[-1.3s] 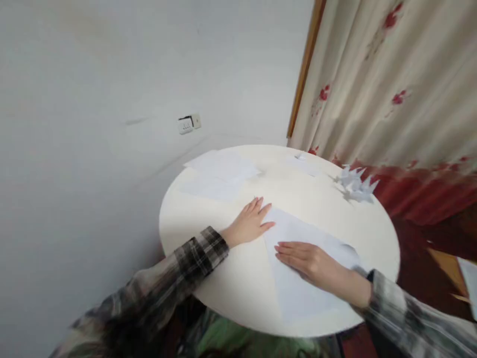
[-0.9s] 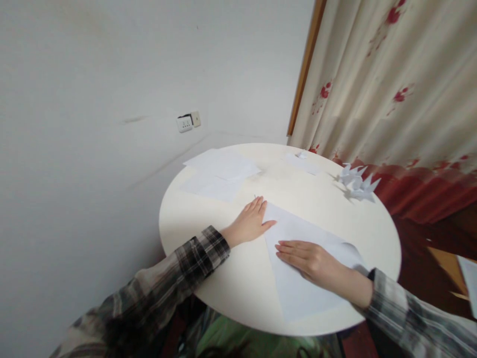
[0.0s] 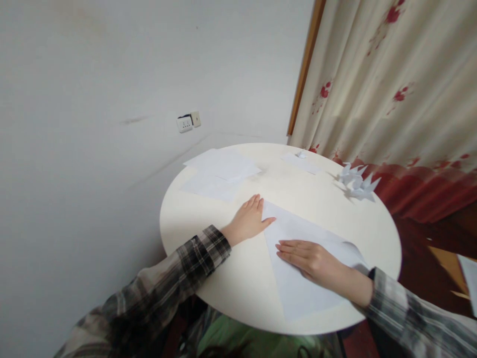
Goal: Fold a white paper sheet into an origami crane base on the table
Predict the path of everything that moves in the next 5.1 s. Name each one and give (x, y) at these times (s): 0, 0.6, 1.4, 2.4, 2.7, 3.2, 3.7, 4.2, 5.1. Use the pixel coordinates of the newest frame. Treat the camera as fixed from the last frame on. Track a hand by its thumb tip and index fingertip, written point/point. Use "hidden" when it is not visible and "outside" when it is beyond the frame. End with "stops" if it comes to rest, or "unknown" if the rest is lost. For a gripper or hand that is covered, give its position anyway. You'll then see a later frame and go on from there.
right hand: (294, 259)/(277, 256) (301, 264)/(281, 262) (301, 266)/(281, 263) (299, 269)/(281, 264) (298, 271)/(281, 265) stops

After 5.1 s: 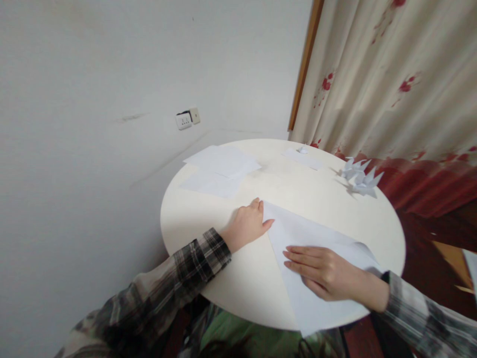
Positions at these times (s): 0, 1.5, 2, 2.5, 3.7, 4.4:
left hand: (272, 221)/(263, 203) (280, 229)/(266, 207) (278, 222)/(261, 202) (278, 222)/(263, 204) (288, 226)/(282, 219) (275, 216)/(264, 198)

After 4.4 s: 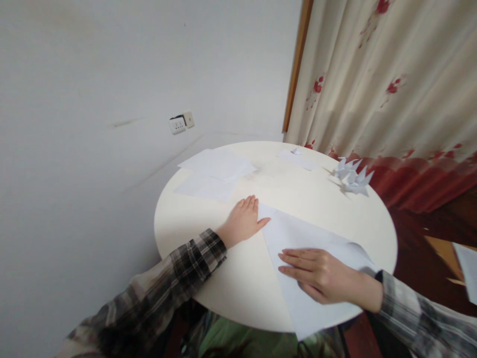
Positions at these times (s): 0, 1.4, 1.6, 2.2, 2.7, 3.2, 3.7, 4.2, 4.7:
white paper sheet with diagonal fold: (312, 268) (311, 276) (310, 274) (307, 274) (306, 272) (307, 272) (309, 273) (304, 283) (324, 255)
left hand: (268, 218)/(258, 200) (291, 239)/(290, 217) (291, 239)/(288, 216) unknown
right hand: (300, 280)/(280, 271) (306, 225)/(295, 226) (289, 216)/(298, 220) (300, 227)/(304, 219) (329, 245)/(332, 233) (344, 254)/(347, 241) (348, 257)/(353, 245) (308, 253)/(294, 237) (310, 231)/(291, 228)

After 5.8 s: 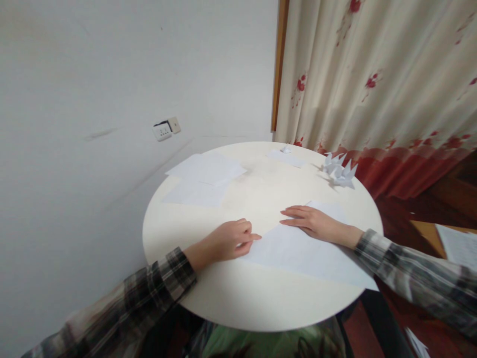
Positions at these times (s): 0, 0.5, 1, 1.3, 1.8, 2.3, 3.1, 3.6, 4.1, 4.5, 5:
white paper sheet with diagonal fold: (312, 246) (306, 248) (304, 250) (304, 251) (302, 252) (297, 251) (276, 282) (269, 268) stops
left hand: (250, 240)/(261, 241) (227, 257)/(241, 255) (218, 267)/(231, 261) (213, 270)/(226, 267) (205, 277)/(218, 273) (203, 260)/(215, 255) (241, 220)/(246, 213) (247, 216)/(256, 212) stops
right hand: (298, 224)/(281, 223) (295, 226)/(276, 225) (293, 227)/(275, 226) (292, 227)/(274, 226) (291, 228)/(273, 226) (285, 228)/(270, 225) (269, 230)/(257, 223) (272, 222)/(258, 220) (293, 233)/(275, 230) (308, 244)/(288, 241) (332, 263)/(311, 258)

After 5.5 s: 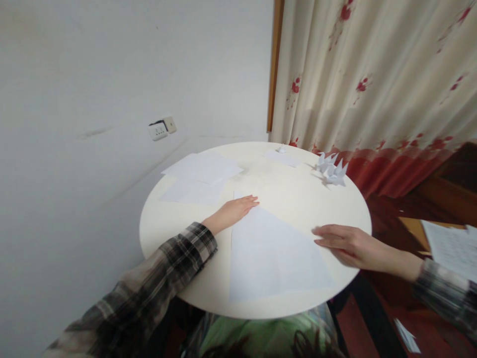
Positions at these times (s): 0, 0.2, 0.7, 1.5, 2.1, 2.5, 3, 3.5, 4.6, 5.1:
white paper sheet with diagonal fold: (270, 254) (270, 253) (275, 250) (281, 229) (279, 228) (282, 211) (282, 191) (276, 191) (272, 179) (271, 197)
right hand: (333, 249)/(314, 245) (333, 249)/(314, 245) (334, 241)/(317, 237) (300, 222)/(300, 211) (299, 218)/(300, 211) (300, 197)/(296, 195) (303, 176)/(300, 171) (298, 179)/(295, 176) (298, 181)/(295, 179) (301, 176)/(300, 179)

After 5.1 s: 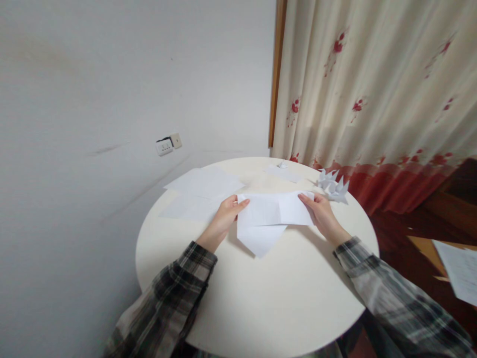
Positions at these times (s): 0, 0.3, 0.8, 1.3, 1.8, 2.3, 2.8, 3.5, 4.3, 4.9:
white paper sheet with diagonal fold: (270, 217) (274, 245) (271, 259) (274, 262) (286, 275) (286, 290) (292, 292) (293, 297) (280, 235) (281, 231)
left hand: (252, 201)/(250, 202) (256, 229)/(258, 228) (274, 239)/(275, 237) (274, 240)/(277, 239) (280, 230)/(278, 241) (275, 216)/(283, 219) (276, 224)/(277, 221) (280, 230)/(279, 231) (243, 211)/(237, 214) (246, 228)/(244, 225)
right hand: (300, 196)/(299, 198) (291, 214)/(293, 218) (286, 206)/(288, 210) (286, 208)/(286, 212) (282, 212)/(287, 216) (277, 217)/(272, 220) (283, 220)/(281, 220) (281, 223)/(282, 224) (292, 210)/(287, 209) (289, 222)/(288, 217)

